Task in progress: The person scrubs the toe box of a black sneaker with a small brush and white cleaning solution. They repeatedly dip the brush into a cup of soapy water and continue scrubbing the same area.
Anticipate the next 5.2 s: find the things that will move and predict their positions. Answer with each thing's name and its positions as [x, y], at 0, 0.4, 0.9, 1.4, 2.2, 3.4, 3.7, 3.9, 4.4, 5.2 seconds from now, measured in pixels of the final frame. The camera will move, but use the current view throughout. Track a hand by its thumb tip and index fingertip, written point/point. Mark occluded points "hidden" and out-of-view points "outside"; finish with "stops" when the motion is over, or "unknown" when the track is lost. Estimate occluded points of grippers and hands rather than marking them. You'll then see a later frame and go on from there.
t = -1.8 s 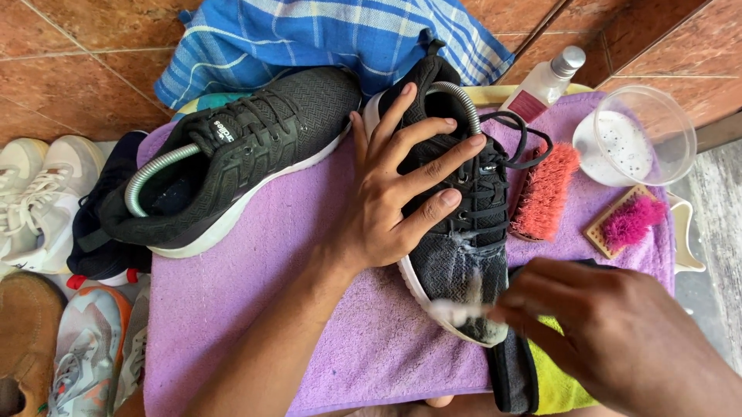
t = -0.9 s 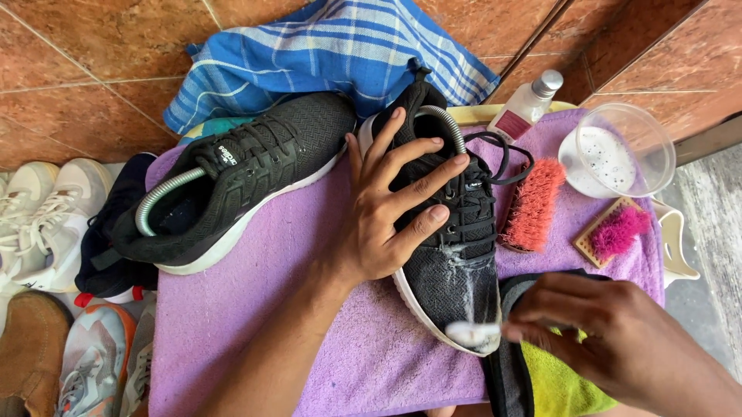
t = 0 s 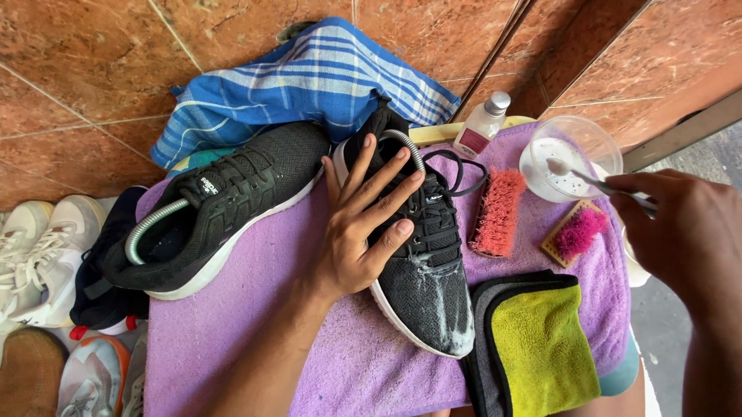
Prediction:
white and teal toothbrush: [601, 185] [585, 185] [606, 178] [610, 190] [585, 169] [489, 294] [472, 278] [467, 296] [462, 301] [480, 270]
left hand: [408, 225]/[423, 178] [407, 224]/[420, 173] [414, 239]/[418, 168] [403, 229]/[423, 178] [403, 237]/[399, 170] [405, 228]/[392, 187] [402, 228]/[396, 189] [402, 225]/[401, 179] [402, 223]/[410, 179] [403, 222]/[410, 178]
right hand: [618, 194]/[608, 182] [607, 192]/[588, 184] [630, 195]/[611, 182] [612, 218]/[607, 199] [620, 183]/[587, 172] [512, 298]/[488, 280] [497, 291]/[469, 274] [487, 297]/[461, 284] [477, 302]/[452, 285] [504, 283]/[483, 269]

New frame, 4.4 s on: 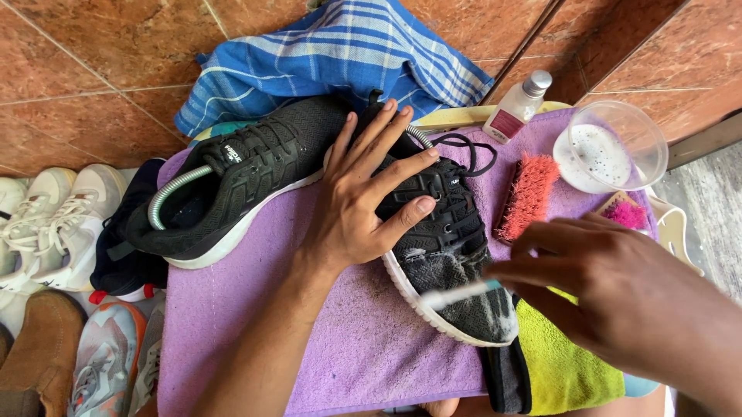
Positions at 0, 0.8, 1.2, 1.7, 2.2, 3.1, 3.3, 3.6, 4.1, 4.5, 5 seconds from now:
white and teal toothbrush: [487, 286] [508, 255] [489, 279] [497, 258] [496, 275] [529, 291] [516, 247] [520, 261] [523, 284] [508, 288] [488, 248]
right hand: [504, 288]/[476, 270] [534, 270]/[511, 254] [516, 283]/[491, 266] [494, 272]/[512, 266] [487, 288]/[495, 274] [516, 309]/[521, 293] [506, 271]/[518, 260] [509, 276]/[519, 264] [513, 307]/[523, 298] [496, 304]/[510, 287] [468, 265]/[498, 253]

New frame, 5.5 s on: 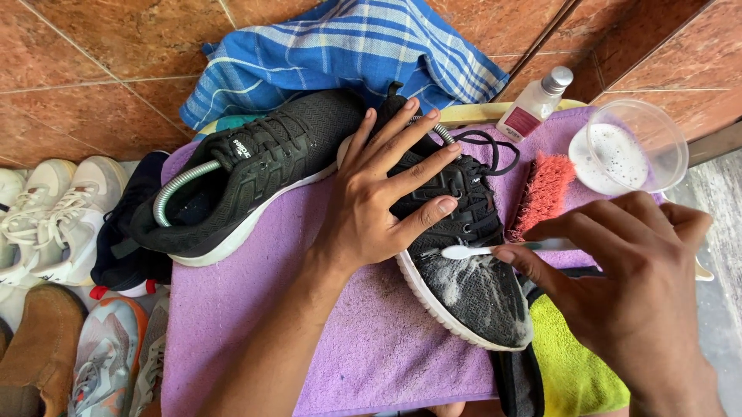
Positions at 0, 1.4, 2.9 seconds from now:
white and teal toothbrush: [510, 248] [499, 250] [558, 309]
right hand: [489, 260]/[521, 252] [483, 279]/[510, 264] [543, 323]/[548, 307]

